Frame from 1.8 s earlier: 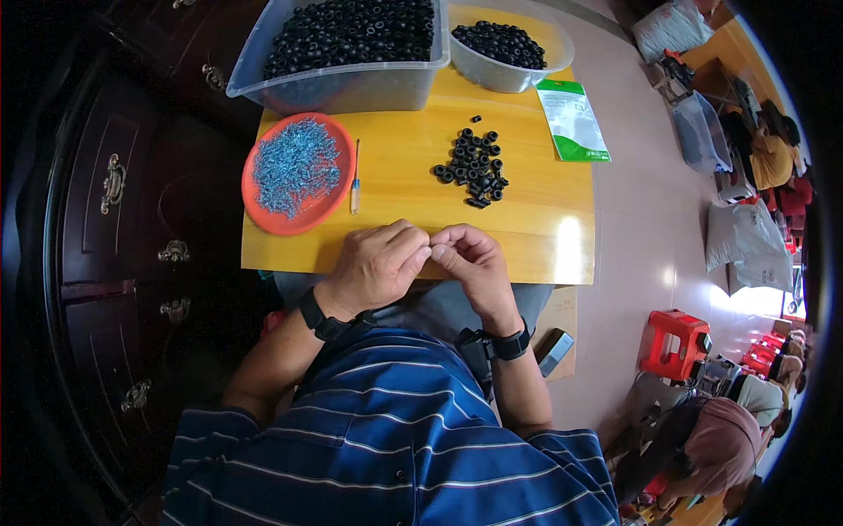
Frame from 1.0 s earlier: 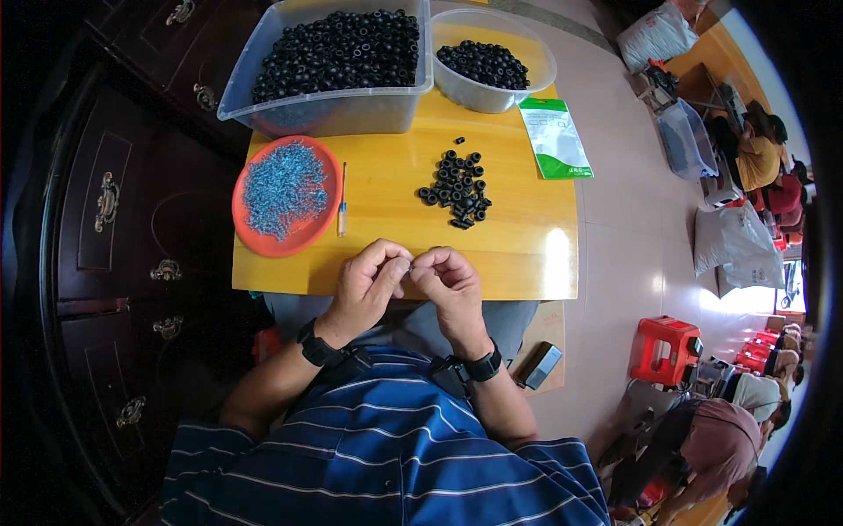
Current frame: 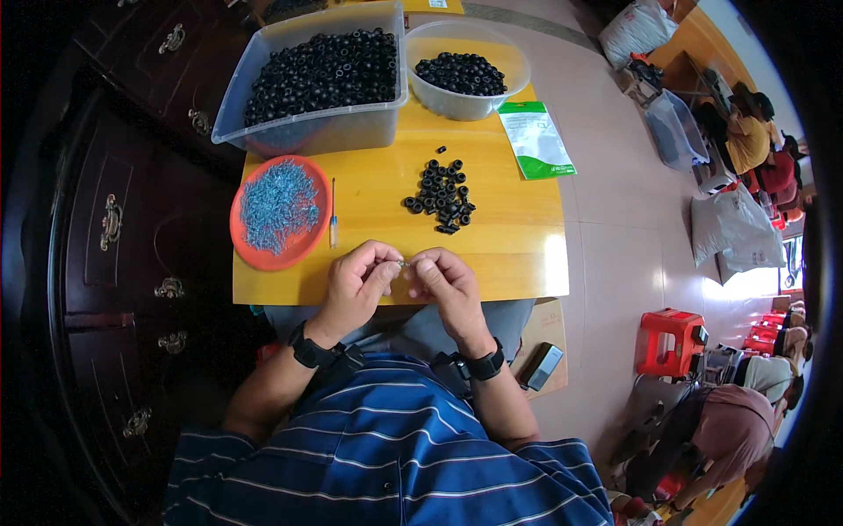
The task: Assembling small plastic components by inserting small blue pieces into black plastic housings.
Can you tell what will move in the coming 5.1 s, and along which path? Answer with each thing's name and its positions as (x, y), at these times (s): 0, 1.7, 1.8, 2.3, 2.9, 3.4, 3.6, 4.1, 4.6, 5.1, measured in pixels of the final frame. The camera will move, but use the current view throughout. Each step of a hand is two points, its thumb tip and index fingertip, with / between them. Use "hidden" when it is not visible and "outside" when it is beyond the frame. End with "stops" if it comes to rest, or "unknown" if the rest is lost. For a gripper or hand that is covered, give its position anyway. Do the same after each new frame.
small metal spring: (400, 264) hidden hidden hidden (395, 273) (433, 287) hidden hidden hidden hidden
small metal spring: (407, 264) (474, 218) stops
black plastic ring housing: hidden (424, 257) (424, 257) (424, 257) (434, 267) (440, 285) (438, 292) (428, 292) (425, 292) (418, 294)
left hand: (394, 264)/(397, 265) (367, 270)/(367, 273) (365, 269)/(366, 273) (366, 272)/(366, 274) (385, 274)/(385, 271) (422, 289)/(425, 281) (424, 296)/(433, 284) (419, 300)/(437, 283) (417, 299)/(430, 280) (413, 300)/(426, 282)
right hand: (423, 262)/(416, 266) (479, 224)/(483, 220) (486, 228)/(489, 221) (460, 260)/(463, 252) (427, 276)/(432, 261) (431, 297)/(439, 274) (430, 304)/(436, 282) (434, 301)/(426, 283) (437, 286)/(415, 281) (429, 290)/(410, 286)

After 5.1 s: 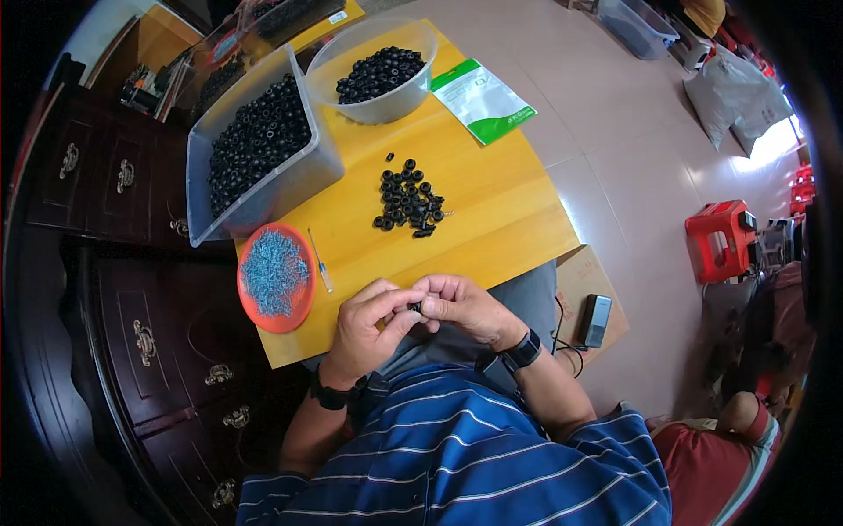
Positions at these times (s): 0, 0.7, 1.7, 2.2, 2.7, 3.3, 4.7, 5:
black plastic ring housing: (415, 308) (444, 286) (440, 284) (429, 292) (427, 294) (429, 295) (423, 306) (424, 314)
small black plastic insert: hidden hidden (399, 283) (410, 292) (416, 296) (423, 300) (419, 313) (422, 322)
left hand: (413, 315)/(418, 294) (414, 250)/(412, 235) (399, 293)/(401, 275) (409, 298)/(408, 285) (411, 300)/(412, 288) (414, 302)/(417, 295) (417, 318)/(420, 288) (419, 332)/(429, 299)
right hand: (424, 301)/(407, 302) (452, 287)/(447, 279) (446, 288)/(434, 271) (437, 299)/(430, 280) (433, 302)/(428, 283) (433, 301)/(428, 287) (427, 301)/(420, 289) (428, 311)/(426, 292)

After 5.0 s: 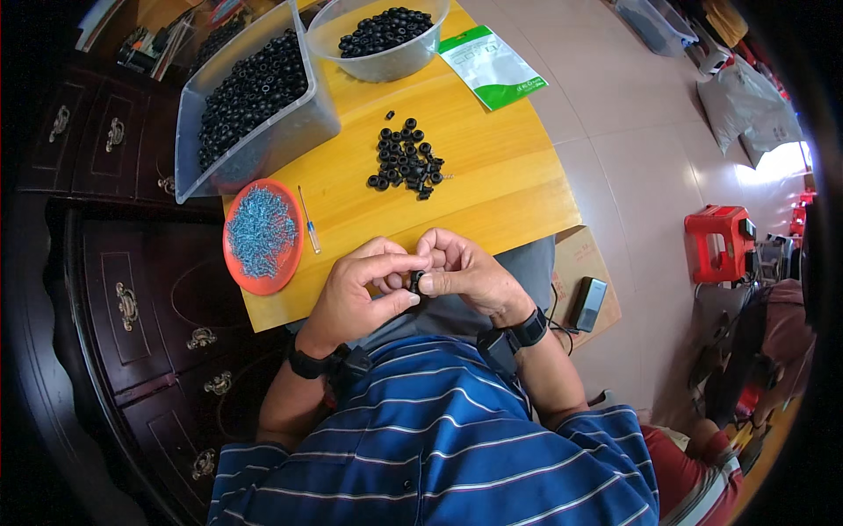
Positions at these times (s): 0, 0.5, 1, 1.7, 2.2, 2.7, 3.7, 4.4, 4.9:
left hand: (410, 300)/(423, 266) (415, 297)/(420, 272) (422, 304)/(432, 275) (418, 293)/(416, 265) (415, 283)/(411, 260) (416, 285)/(412, 266) (410, 278)/(412, 257) (391, 278)/(389, 273) (398, 275)/(395, 274)
right hand: (421, 278)/(419, 258) (420, 285)/(425, 264) (425, 296)/(427, 268) (421, 264)/(414, 282) (416, 260)/(409, 275) (425, 259)/(410, 273) (413, 263)/(408, 270) (396, 52)/(407, 32) (438, 217)/(436, 205)

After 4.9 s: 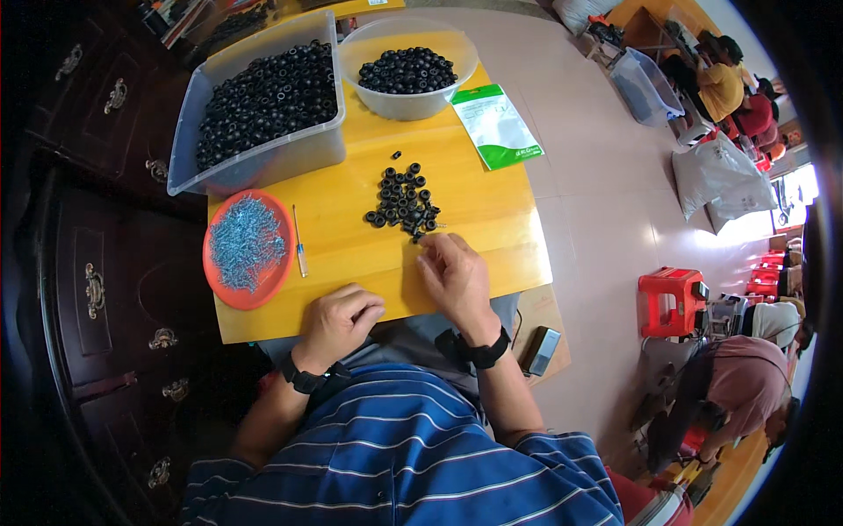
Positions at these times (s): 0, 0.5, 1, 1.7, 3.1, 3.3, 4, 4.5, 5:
black plastic ring housing: (431, 225) (428, 224) (459, 243) (482, 261) (409, 284) (404, 286) (440, 296) (451, 287) (438, 288)
small black plastic insert: (416, 239) (416, 239) (416, 239) (416, 239) (416, 239) (416, 239) (415, 241) (406, 258) (397, 276)
left hand: (379, 307)/(377, 306) (381, 305)/(379, 303) (387, 283)/(386, 276) (438, 229)/(434, 224) (406, 292)/(411, 277) (401, 293)/(399, 280) (407, 264)/(411, 245) (406, 258)/(408, 249) (397, 278)/(399, 270)
right hand: (426, 259)/(426, 247) (433, 233)/(435, 220) (456, 251)/(464, 243) (480, 268)/(480, 249) (405, 294)/(408, 277) (403, 296)/(405, 278) (451, 293)/(431, 281) (467, 285)/(447, 275) (451, 288)/(435, 275)

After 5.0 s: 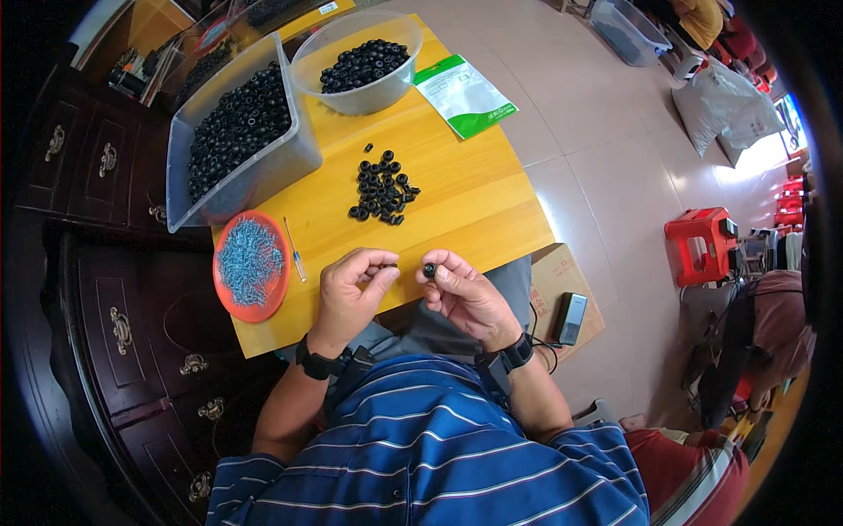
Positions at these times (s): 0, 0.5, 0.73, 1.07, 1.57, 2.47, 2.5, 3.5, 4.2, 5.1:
black plastic ring housing: (429, 270) (415, 275) (413, 276) (410, 277) (410, 280) (411, 284) (411, 284) (409, 276) (406, 277) (405, 285)
small black plastic insert: (389, 266) (400, 275) (398, 276) (398, 276) (404, 283) hidden hidden hidden (399, 284) (400, 292)
left hand: (389, 267)/(390, 260) (395, 277)/(395, 266) (397, 279)/(395, 266) (394, 280)/(393, 267) (395, 283)/(398, 271) (401, 289)/(403, 278) (401, 289)/(404, 278) (398, 290)/(404, 285) (395, 289)/(391, 277) (397, 296)/(392, 261)
right hand: (444, 267)/(427, 257) (426, 274)/(412, 263) (424, 275)/(409, 263) (423, 277)/(408, 265) (417, 280)/(405, 270) (421, 272)/(409, 273) (421, 271)/(409, 272) (421, 274)/(409, 265) (419, 274)/(407, 265) (415, 281)/(410, 274)

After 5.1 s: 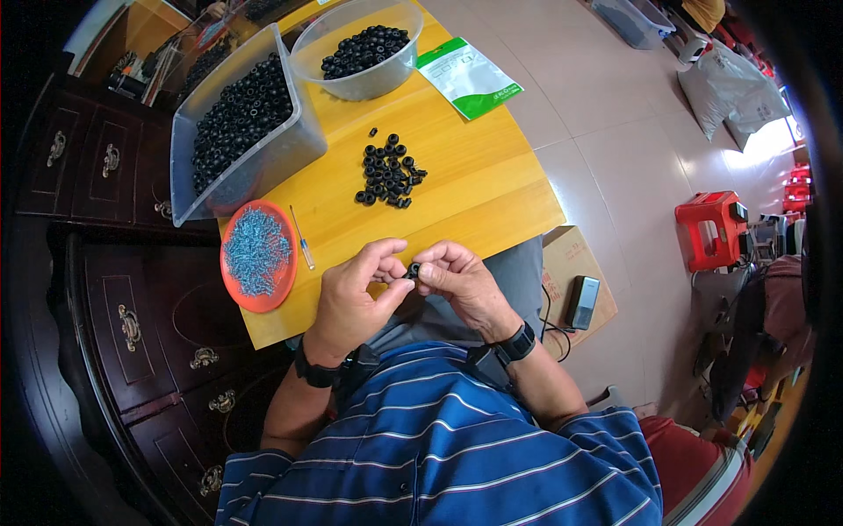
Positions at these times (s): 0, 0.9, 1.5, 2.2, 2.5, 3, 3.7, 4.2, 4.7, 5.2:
black plastic ring housing: (414, 270) (412, 279) (403, 283) (398, 288) (398, 287) (395, 289) (399, 287) (395, 291) (397, 288) (402, 217)
left hand: (406, 281)/(400, 245) (411, 295)/(414, 267) (409, 295)/(405, 270) (403, 301)/(399, 279) (402, 302)/(400, 276) (399, 298)/(396, 278) (403, 298)/(399, 278) (401, 301)/(396, 280) (402, 297)/(400, 276) (376, 281)/(372, 266)
right hand: (424, 265)/(419, 259) (423, 268)/(423, 266) (414, 274)/(421, 274) (407, 280)/(413, 278) (407, 278)/(413, 278) (402, 285)/(411, 281) (408, 278)/(410, 274) (403, 285)/(407, 279) (406, 282)/(410, 277) (407, 207)/(405, 203)

